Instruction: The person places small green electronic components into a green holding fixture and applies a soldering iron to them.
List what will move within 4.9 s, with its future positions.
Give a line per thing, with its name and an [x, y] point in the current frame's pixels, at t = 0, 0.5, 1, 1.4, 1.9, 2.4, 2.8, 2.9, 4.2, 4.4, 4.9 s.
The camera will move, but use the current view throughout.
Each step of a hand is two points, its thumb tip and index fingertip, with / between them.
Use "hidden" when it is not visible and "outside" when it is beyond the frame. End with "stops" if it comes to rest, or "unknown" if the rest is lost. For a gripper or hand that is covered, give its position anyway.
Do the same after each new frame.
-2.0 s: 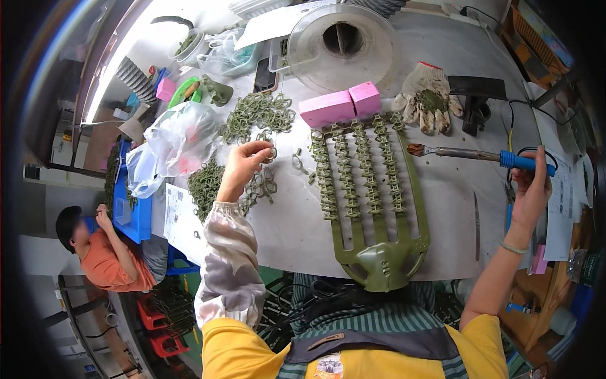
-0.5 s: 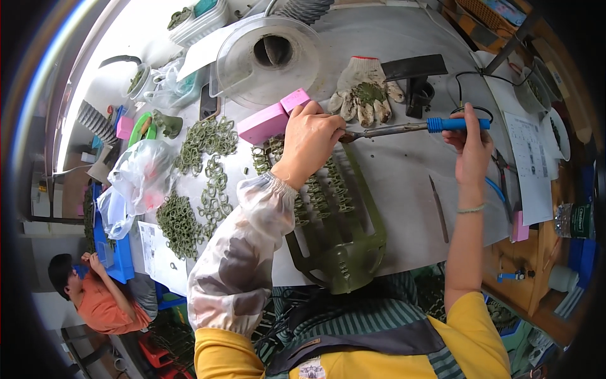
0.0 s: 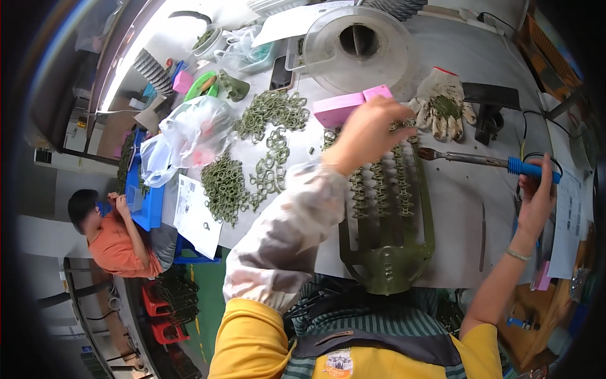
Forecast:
blue-handled soldering iron: [490, 161] [492, 170] [496, 171] [494, 169] [485, 159] [497, 171] [495, 175] [496, 176] [501, 180] [492, 179] [499, 183]
small green ring component: hidden [271, 152] [295, 136] [349, 134] [416, 147] hidden hidden hidden hidden hidden hidden
left hand: [404, 128]/[404, 118] [273, 150]/[265, 151] [292, 135]/[292, 131] [342, 140]/[344, 132] [415, 147]/[417, 140] [389, 120]/[389, 112] [298, 139]/[308, 127] [294, 138]/[301, 129] [373, 120]/[372, 110] [266, 148]/[263, 143] [279, 141]/[279, 135]
right hand: [546, 162]/[535, 162] [548, 170]/[537, 169] [552, 172]/[540, 171] [549, 168]/[538, 170] [535, 154]/[521, 159] [550, 168]/[537, 169] [552, 173]/[538, 175] [553, 175]/[539, 176] [552, 177]/[543, 177] [548, 175]/[538, 175] [554, 182]/[544, 181]

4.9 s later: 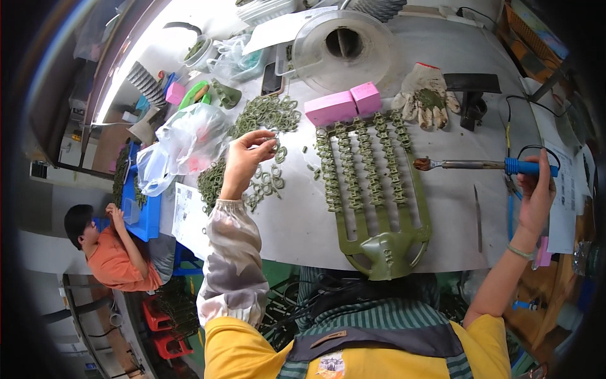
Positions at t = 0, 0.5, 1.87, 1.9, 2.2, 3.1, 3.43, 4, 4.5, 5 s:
blue-handled soldering iron: [488, 165] [480, 159] [487, 170] [488, 170] [482, 166] [488, 177] [493, 177] [484, 171] [488, 173] [490, 181]
small green ring component: [276, 143] [406, 150] hidden hidden hidden hidden hidden hidden hidden hidden
small green ring component: hidden hidden [304, 143] [324, 144] [408, 156] hidden hidden hidden hidden hidden
small green ring component: hidden hidden hidden hidden hidden hidden [280, 174] [411, 165] [411, 165] hidden
left hand: [273, 141]/[274, 136] [405, 150]/[408, 142] [295, 149]/[292, 143] [317, 150]/[314, 144] [406, 158]/[409, 149] [275, 165]/[265, 162] [281, 179]/[271, 175] [412, 167]/[414, 158] [412, 165]/[412, 154] [280, 171]/[274, 160]
right hand: [541, 156]/[531, 157] [532, 149]/[520, 154] [544, 163]/[532, 166] [543, 162]/[531, 165] [534, 154]/[522, 161] [542, 167]/[532, 168] [545, 170]/[536, 170] [536, 158]/[524, 164] [541, 163]/[529, 167] [546, 172]/[534, 174]

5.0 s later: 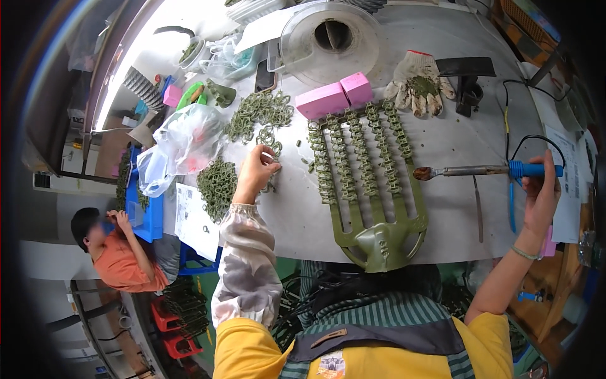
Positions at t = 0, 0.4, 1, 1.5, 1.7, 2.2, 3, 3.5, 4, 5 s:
blue-handled soldering iron: [490, 170] [493, 170] [484, 164] [494, 177] [494, 177] [495, 176] [494, 175] [496, 183] [497, 183] [507, 193]
small green ring component: [276, 160] [350, 151] [412, 160] hidden hidden hidden hidden hidden hidden hidden
small green ring component: hidden hidden hidden hidden [274, 171] [354, 160] [413, 172] hidden hidden hidden
small green ring component: hidden hidden hidden hidden hidden hidden hidden [262, 184] [372, 176] hidden
left hand: [279, 165]/[274, 155] [344, 158]/[345, 148] [411, 162]/[413, 154] [282, 153]/[286, 146] [265, 175]/[274, 165] [351, 168]/[354, 152] [416, 175]/[418, 162] [265, 183]/[256, 179] [368, 177]/[371, 167] [355, 250]/[359, 235]
right hand: [548, 159]/[536, 162] [549, 158]/[537, 163] [534, 150]/[522, 156] [551, 165]/[542, 164] [551, 167]/[542, 165] [553, 164]/[540, 167] [551, 163]/[540, 166] [553, 170]/[544, 171] [555, 170]/[542, 174] [564, 182]/[552, 186]

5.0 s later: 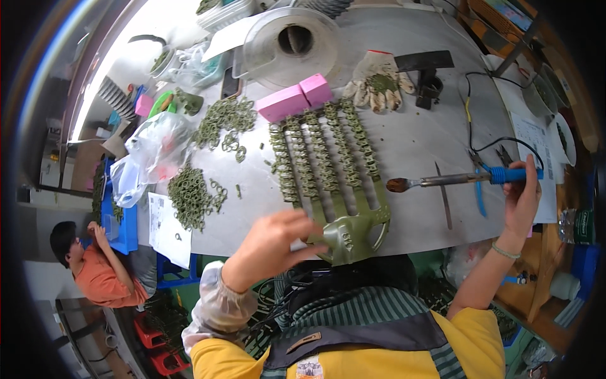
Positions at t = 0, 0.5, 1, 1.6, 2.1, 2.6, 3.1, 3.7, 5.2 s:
blue-handled soldering iron: [470, 177] [473, 180] [456, 185] [424, 195] [381, 199] [391, 204] [390, 204] [376, 200] [389, 202]
small green ring component: hidden hidden hidden [227, 192] [300, 205] hidden hidden hidden hidden
small green ring component: hidden hidden hidden hidden hidden hidden [236, 194] [302, 214] hidden
left hand: [317, 247]/[320, 231] [299, 236]/[300, 225] [219, 202]/[223, 192] [229, 194]/[226, 188] [297, 206]/[297, 199] [277, 197]/[276, 190] [243, 202]/[239, 195] [300, 214]/[300, 209] [303, 221]/[303, 215]
right hand: [531, 159]/[518, 164] [538, 171]/[526, 173] [526, 163]/[514, 165] [500, 164]/[486, 174] [446, 171]/[431, 180] [459, 170]/[446, 183] [460, 171]/[447, 186] [438, 166]/[427, 177] [450, 161]/[438, 175]

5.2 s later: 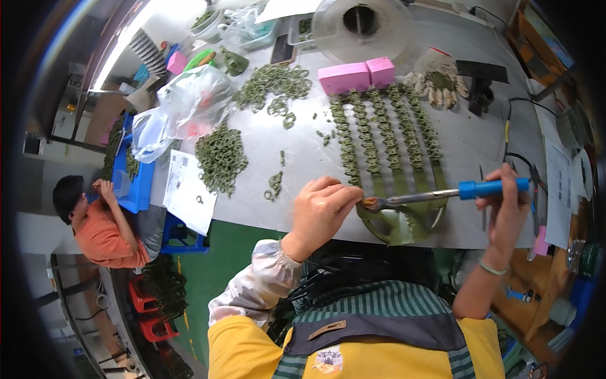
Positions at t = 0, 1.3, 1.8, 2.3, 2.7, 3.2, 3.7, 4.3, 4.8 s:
blue-handled soldering iron: [447, 193] [452, 177] [465, 194] [464, 192] [463, 185] [467, 186] [466, 193] [457, 184] [475, 189]
small green ring component: hidden hidden hidden [269, 178] [369, 186] [379, 187] hidden hidden hidden
small green ring component: hidden hidden hidden hidden [268, 179] [268, 179] [316, 184] [389, 193] hidden
small green ring component: hidden hidden hidden hidden [269, 196] [269, 196] [269, 196] [269, 196] [298, 190]
left hand: [356, 198]/[358, 192] [374, 177]/[377, 172] [275, 166]/[269, 162] [267, 176]/[263, 172] [361, 189]/[366, 180] [372, 183]/[376, 176] [265, 179]/[265, 174] [376, 195]/[380, 187] [321, 174]/[320, 167]
right hand: [507, 166]/[493, 177] [510, 161]/[497, 170] [530, 174]/[516, 182] [529, 172]/[515, 182] [524, 166]/[509, 174] [528, 168]/[514, 176] [532, 172]/[518, 181] [514, 159]/[499, 168] [536, 167]/[523, 176]

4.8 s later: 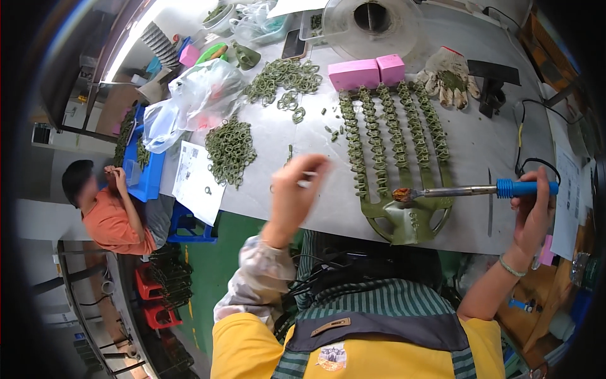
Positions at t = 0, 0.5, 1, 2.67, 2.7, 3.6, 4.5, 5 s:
blue-handled soldering iron: [479, 190] [479, 190] [485, 186] [483, 186] [483, 186] [490, 195] [494, 198] [485, 186]
small green ring component: [300, 186] [335, 180] [376, 174] hidden hidden hidden hidden hidden
small green ring component: [284, 169] [284, 169] [284, 169] [396, 181] [400, 180] hidden hidden hidden
small green ring component: hidden hidden hidden hidden hidden hidden [275, 138] [400, 186]
left hand: [324, 170]/[323, 163] [269, 192]/[267, 189] [369, 177]/[374, 166] [382, 185]/[387, 175] [389, 184]/[394, 174] [242, 170]/[230, 155] [274, 142]/[274, 135] [392, 190]/[397, 180]
right hand: [542, 171]/[529, 179] [540, 176]/[531, 179] [545, 176]/[533, 181] [546, 174]/[533, 180] [544, 172]/[530, 179] [551, 184]/[540, 189] [558, 186]/[545, 192] [544, 168]/[531, 176]

